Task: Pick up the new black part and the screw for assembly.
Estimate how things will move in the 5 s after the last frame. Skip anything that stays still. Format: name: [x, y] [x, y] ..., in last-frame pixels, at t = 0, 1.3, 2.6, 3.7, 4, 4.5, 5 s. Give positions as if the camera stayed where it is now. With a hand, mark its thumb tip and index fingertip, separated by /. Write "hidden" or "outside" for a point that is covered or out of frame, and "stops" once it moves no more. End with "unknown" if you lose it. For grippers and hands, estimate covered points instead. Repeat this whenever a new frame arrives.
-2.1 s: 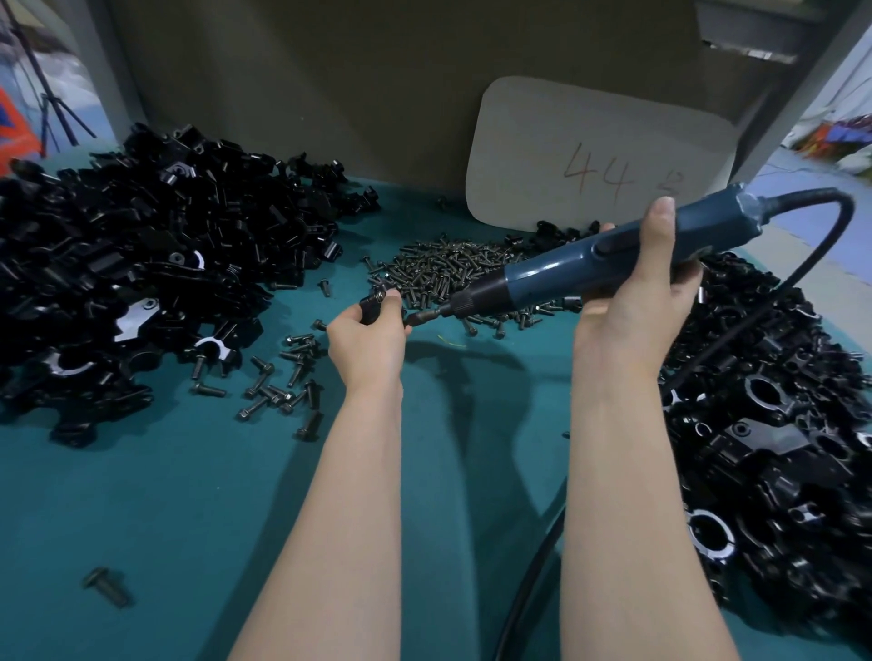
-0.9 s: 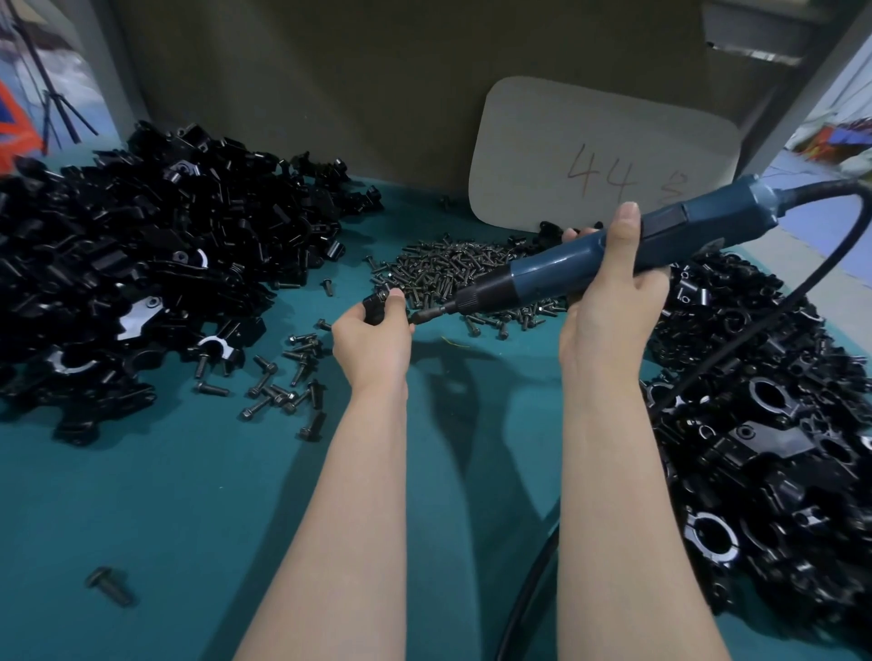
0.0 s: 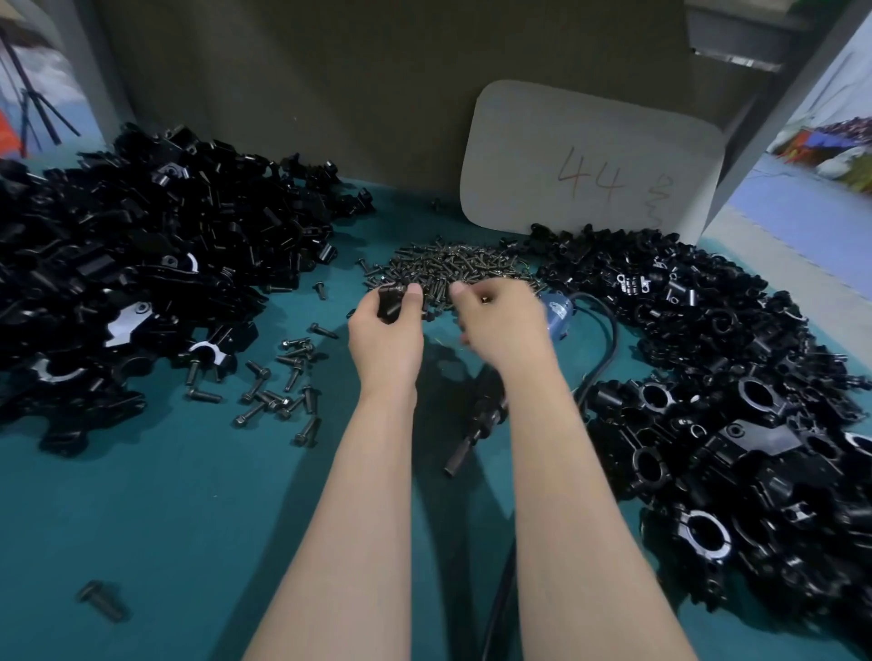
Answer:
black clamp part: [392, 301] [383, 298] [382, 298] [391, 294] [394, 292] [386, 294] [403, 273]
left hand: [414, 280]/[418, 292] [397, 277]/[397, 285] [399, 276]/[403, 287] [414, 277]/[408, 278] [417, 276]/[405, 269] [411, 276]/[400, 274] [430, 260]/[414, 236]
right hand: [454, 278]/[454, 301] [421, 313]/[412, 312] [426, 312]/[416, 309] [429, 307]/[424, 309] [435, 285]/[442, 330] [428, 291]/[426, 304] [443, 279]/[435, 297]

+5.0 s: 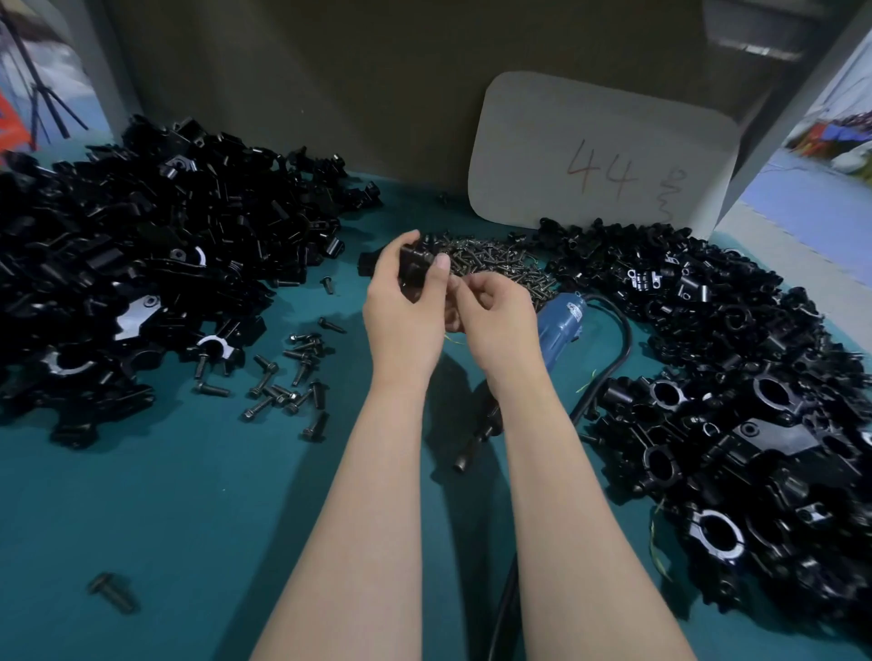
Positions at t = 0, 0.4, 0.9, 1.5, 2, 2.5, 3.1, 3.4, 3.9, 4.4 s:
black clamp part: [411, 267] [398, 280] [393, 290] [413, 271] [422, 273] [356, 268] [375, 263] [400, 275] [415, 287] [424, 287]
left hand: [438, 255]/[423, 230] [423, 265]/[411, 251] [409, 273]/[416, 280] [439, 254]/[422, 237] [452, 262]/[436, 238] [365, 244]/[372, 255] [377, 242]/[383, 252] [402, 259]/[409, 268] [431, 273]/[437, 276] [455, 279]/[449, 276]
right hand: [451, 274]/[443, 292] [445, 272]/[441, 314] [429, 294]/[428, 290] [448, 285]/[446, 286] [459, 273]/[448, 310] [427, 315]/[422, 306] [409, 297]/[408, 302] [461, 247]/[455, 253] [459, 292]/[460, 294] [460, 289]/[456, 295]

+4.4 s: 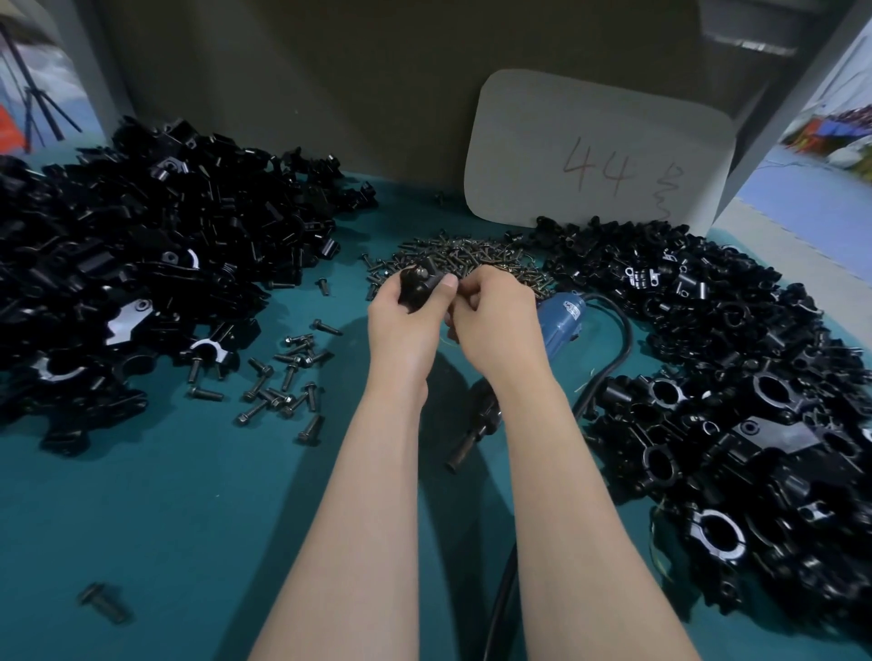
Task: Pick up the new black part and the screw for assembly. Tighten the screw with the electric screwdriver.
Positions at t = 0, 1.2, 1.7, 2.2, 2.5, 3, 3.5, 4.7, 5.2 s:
blue electric screwdriver: [545, 343] [545, 343] [528, 360] [569, 302] [576, 306] [579, 312] [588, 303] [599, 264] [602, 251]
black clamp part: [420, 288] [422, 284] [411, 304] [397, 303] [396, 306] [394, 303] [379, 302] [383, 308] [376, 307]
left hand: [450, 279]/[444, 276] [445, 276]/[442, 271] [417, 285]/[419, 290] [404, 286]/[404, 295] [403, 291]/[402, 298] [403, 288]/[401, 295] [394, 292]/[394, 298] [397, 287]/[401, 302] [389, 293]/[396, 307]
right hand: [455, 289]/[452, 295] [458, 285]/[449, 316] [509, 332]/[564, 324] [604, 241]/[577, 259] [617, 249]/[586, 268] [643, 252]/[592, 272] [615, 250]/[607, 271] [611, 229]/[637, 244] [597, 215]/[637, 223]

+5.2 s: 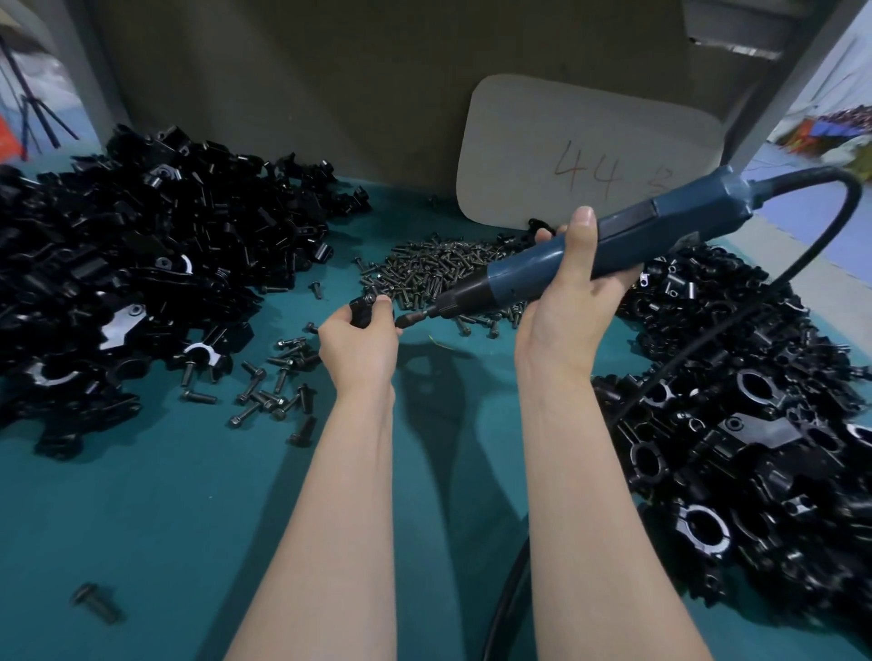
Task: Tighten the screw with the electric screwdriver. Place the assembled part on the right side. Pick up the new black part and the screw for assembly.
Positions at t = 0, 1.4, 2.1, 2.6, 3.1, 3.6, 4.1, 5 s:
blue electric screwdriver: [583, 252] [597, 239] [593, 242] [605, 251] [542, 360] stops
black clamp part: [368, 309] [386, 314] [380, 306] [369, 302] [381, 296] [398, 296] [307, 248] [409, 299]
left hand: [381, 295]/[387, 309] [400, 307]/[405, 322] [391, 298]/[398, 314] [378, 290]/[384, 306] [396, 284]/[397, 291] [417, 287]/[413, 283] [324, 231]/[328, 237] [423, 286]/[426, 295]
right hand: [580, 217]/[621, 224] [635, 197]/[653, 181] [602, 202]/[616, 198] [646, 195]/[644, 209] [511, 324]/[572, 303] [429, 311]/[424, 313] [371, 333]/[348, 337] [459, 299]/[454, 292]

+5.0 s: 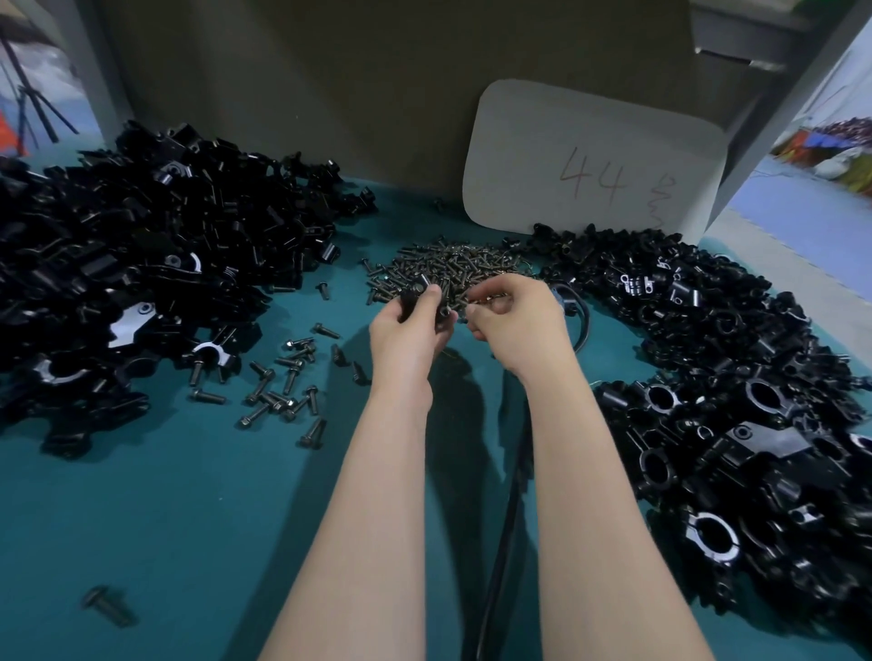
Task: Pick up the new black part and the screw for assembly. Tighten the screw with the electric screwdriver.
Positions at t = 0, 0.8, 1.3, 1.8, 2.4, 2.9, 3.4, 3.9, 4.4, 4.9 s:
blue electric screwdriver: [550, 367] [550, 367] [550, 367] [546, 373] [579, 304] [596, 309] [589, 301] [593, 303] [604, 288] [598, 276]
black clamp part: [420, 303] [423, 290] [432, 284] [411, 300] [394, 306] [388, 305] stops
left hand: [434, 290]/[436, 298] [441, 278]/[444, 283] [449, 273]/[449, 270] [417, 280]/[426, 290] [412, 295]/[406, 301] [405, 298]/[406, 299] [399, 300]/[399, 304] [400, 302]/[400, 307] [408, 300]/[411, 304] [404, 296]/[407, 306]
right hand: [470, 303]/[465, 296] [459, 285]/[459, 302] [461, 287]/[464, 325] [513, 343]/[560, 328] [581, 266]/[582, 274] [668, 262]/[631, 285] [664, 257]/[624, 265] [676, 260]/[628, 267] [642, 245]/[627, 257] [633, 237]/[628, 252]

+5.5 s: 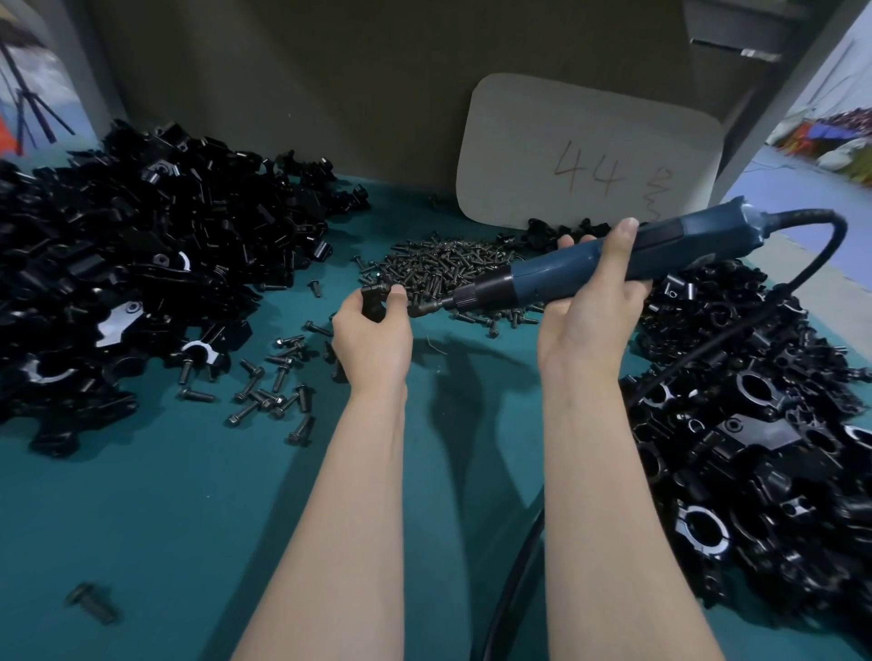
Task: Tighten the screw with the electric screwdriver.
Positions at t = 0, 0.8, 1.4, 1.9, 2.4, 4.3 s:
blue electric screwdriver: [591, 266] [589, 236] [606, 220] [607, 226] [599, 229] [622, 284]
black clamp part: [380, 301] [377, 304] [389, 313] [396, 313] [394, 292] [377, 293]
left hand: [394, 282]/[398, 295] [390, 293]/[397, 308] [402, 301]/[408, 316] [410, 307]/[415, 321] [379, 301]/[390, 295] [404, 298]/[361, 284]
right hand: [623, 229]/[621, 240] [590, 206]/[627, 201] [660, 158]/[647, 151] [634, 179]/[666, 159] [616, 183]/[646, 182] [639, 234]/[661, 252]

